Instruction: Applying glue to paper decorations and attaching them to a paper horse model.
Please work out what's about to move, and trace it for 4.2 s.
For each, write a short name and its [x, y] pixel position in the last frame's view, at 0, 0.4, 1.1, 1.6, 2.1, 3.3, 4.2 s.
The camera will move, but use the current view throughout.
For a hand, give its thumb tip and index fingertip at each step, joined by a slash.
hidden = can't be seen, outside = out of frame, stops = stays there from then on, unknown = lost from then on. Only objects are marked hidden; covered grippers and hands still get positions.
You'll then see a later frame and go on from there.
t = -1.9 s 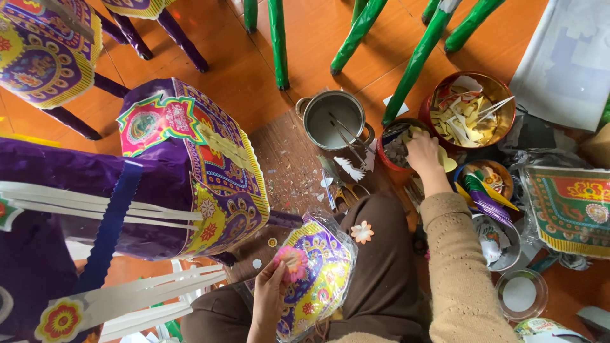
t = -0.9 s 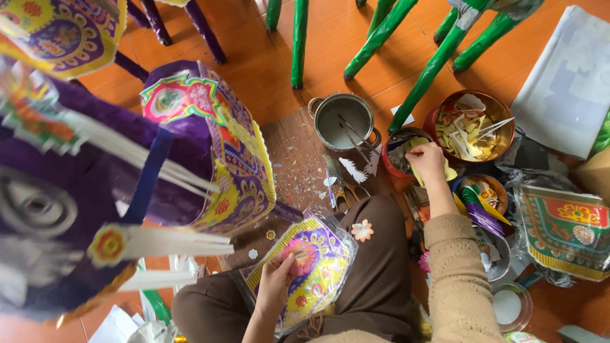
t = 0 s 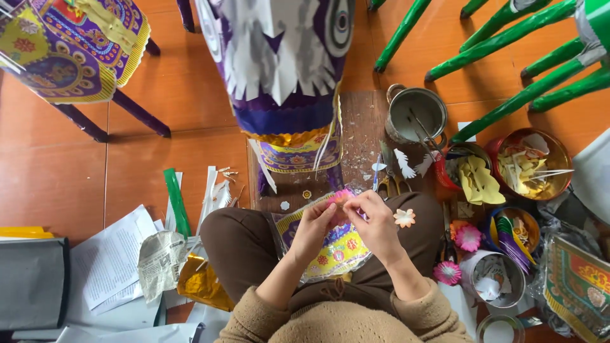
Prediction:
pink paper flower: [341, 204] [340, 205] [340, 211] [343, 208] [341, 198] [321, 185] [327, 184]
thin glue stick: [422, 141] [422, 141] [422, 141] [422, 141] [422, 141] [396, 147] [380, 209]
left hand: [337, 201]/[347, 205] [335, 204]/[344, 208] [345, 206]/[345, 210] [350, 211]/[345, 209] [331, 191]/[332, 186] [310, 185]/[316, 181] [315, 186]/[325, 183]
right hand: [344, 209]/[344, 209] [342, 209]/[347, 205] [343, 206]/[346, 206] [346, 206]/[349, 206] [338, 212]/[334, 201] [399, 153]/[391, 153] [396, 229]/[388, 217]

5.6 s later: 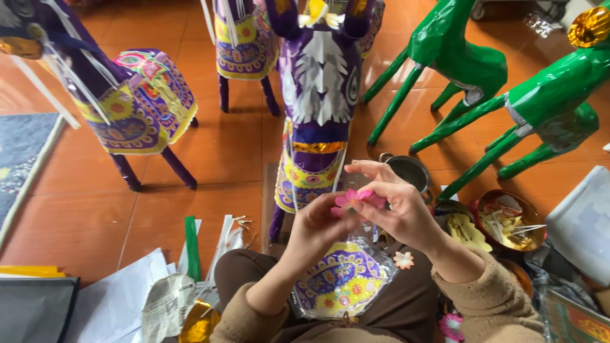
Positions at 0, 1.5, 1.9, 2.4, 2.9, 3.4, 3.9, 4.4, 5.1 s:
pink paper flower: [357, 201] [325, 109] [323, 50] [324, 48] [323, 49] [321, 49] [320, 51] [319, 51] [326, 57]
small silver paper disc: hidden [326, 110] [323, 51] hidden hidden hidden [320, 52] [319, 51] [327, 57]
left hand: [361, 230]/[353, 195] [297, 156]/[297, 133] [311, 58]/[260, 9] [314, 54]/[269, 11] [316, 53]/[278, 10] [316, 45]/[284, 3] [314, 38]/[279, 3] [303, 45]/[270, 9] [254, 175]/[247, 166]
right hand: [353, 207]/[360, 209] [335, 88]/[346, 93] [324, 24]/[339, 27] [320, 46]/outside [323, 39]/outside [326, 36]/outside [338, 42]/outside [351, 55]/[372, 3] [360, 193]/[351, 181]

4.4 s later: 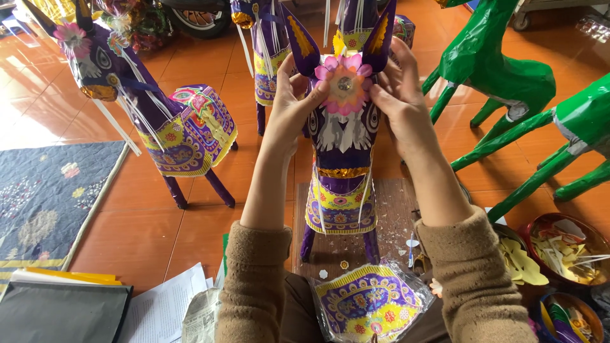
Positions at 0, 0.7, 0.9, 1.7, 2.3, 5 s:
pink paper flower: [344, 84] [351, 88] [351, 88] [280, 45] hidden hidden
purple paper horse: [341, 191] [341, 191] [341, 191] [288, 189] [162, 217] [184, 134]
left hand: [326, 83]/[297, 52] [286, 198]/[279, 189] [304, 247]/[298, 233] [268, 247]/[261, 238] [245, 286]/[234, 284] [222, 195]/[211, 192]
right hand: [373, 88]/[392, 40] [392, 217]/[383, 204] [374, 255]/[375, 231] [319, 249]/[321, 242] [229, 294]/[229, 275] unknown

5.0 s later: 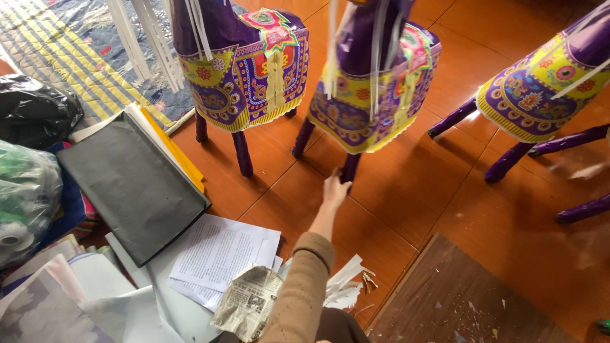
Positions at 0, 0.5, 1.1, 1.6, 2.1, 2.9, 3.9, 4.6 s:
purple paper horse: [374, 91] [328, 98] stops
purple paper horse: [543, 91] [543, 91] [543, 91] [543, 91] [539, 124] [553, 332] [562, 341] [562, 341]
left hand: [351, 182]/[342, 170] [320, 194]/[308, 182] [425, 319]/[413, 313] [419, 313]/[407, 311] [421, 309]/[410, 308] outside outside outside

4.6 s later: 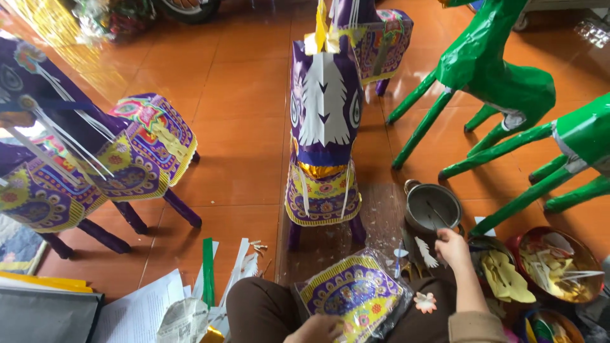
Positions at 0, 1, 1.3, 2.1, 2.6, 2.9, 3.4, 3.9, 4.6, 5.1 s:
white and blue pen: [398, 259] [406, 252] [412, 238] [453, 140] [404, 13] [402, 4] [396, 13] outside [291, 32] [374, 184]
left hand: [342, 328]/[344, 328] [351, 324]/[353, 314] [321, 293]/[327, 287] [309, 177]/[298, 139] [314, 165]/[298, 128] [315, 164]/[302, 132] [314, 162]/[307, 129] [316, 170]/[302, 135] [316, 170]/[303, 137] [307, 191]/[292, 156]
right hand: [437, 240]/[435, 232] [400, 266]/[395, 268] [394, 261]/[392, 259] [444, 140]/[447, 135] outside outside outside outside [273, 33]/[284, 19] unknown

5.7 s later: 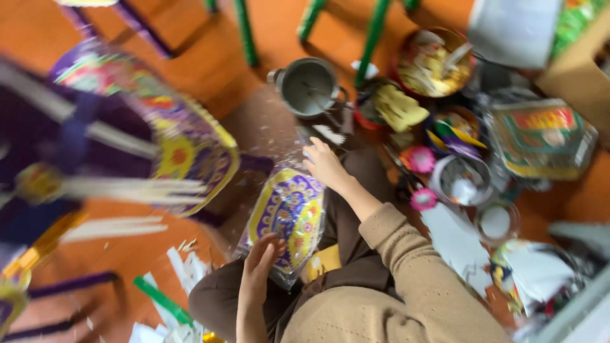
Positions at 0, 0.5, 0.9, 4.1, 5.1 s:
plastic packet of purple and yellow decorations: [286, 221] [288, 216] [306, 222] hidden [275, 222]
crumpled gray bag: [496, 103] [496, 103] [496, 103] [303, 239] hidden
left hand: [271, 245]/[277, 237] [322, 261]/[313, 238] [310, 264]/[317, 264] outside [220, 261]/[217, 260]
right hand: [307, 161]/[306, 149] [456, 165]/[452, 167] [461, 170]/[464, 166] [335, 282]/[319, 261] [353, 228]/[347, 232]

